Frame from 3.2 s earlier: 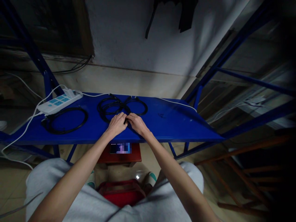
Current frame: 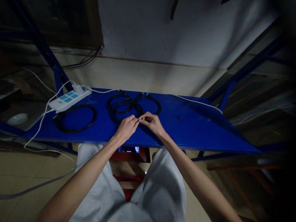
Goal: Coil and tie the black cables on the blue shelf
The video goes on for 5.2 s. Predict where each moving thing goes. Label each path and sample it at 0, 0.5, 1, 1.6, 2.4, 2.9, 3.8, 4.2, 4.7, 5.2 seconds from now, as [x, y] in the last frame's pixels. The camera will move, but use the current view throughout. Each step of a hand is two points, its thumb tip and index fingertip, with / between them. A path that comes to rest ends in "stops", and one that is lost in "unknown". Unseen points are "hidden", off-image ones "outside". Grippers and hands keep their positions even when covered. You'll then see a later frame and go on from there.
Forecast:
left hand: [139, 121]/[138, 123] [137, 118]/[135, 119] [138, 120]/[135, 122] [138, 120]/[134, 122] [136, 117]/[135, 119] [134, 114]/[134, 118] [135, 115]/[133, 118] [137, 117]/[138, 116] [134, 118]/[138, 116] [134, 116]/[135, 119]

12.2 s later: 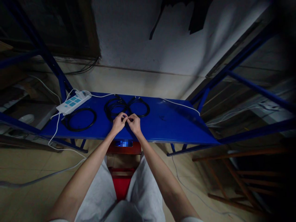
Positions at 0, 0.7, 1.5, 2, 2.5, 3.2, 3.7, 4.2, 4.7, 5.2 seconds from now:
right hand: [126, 118]/[126, 120] [128, 117]/[127, 118] [128, 117]/[127, 118] [128, 117]/[126, 117] [128, 117]/[127, 117] [129, 119]/[128, 112] [128, 119]/[125, 117] [126, 118]/[126, 117] [129, 117]/[128, 118] [129, 117]/[128, 118]

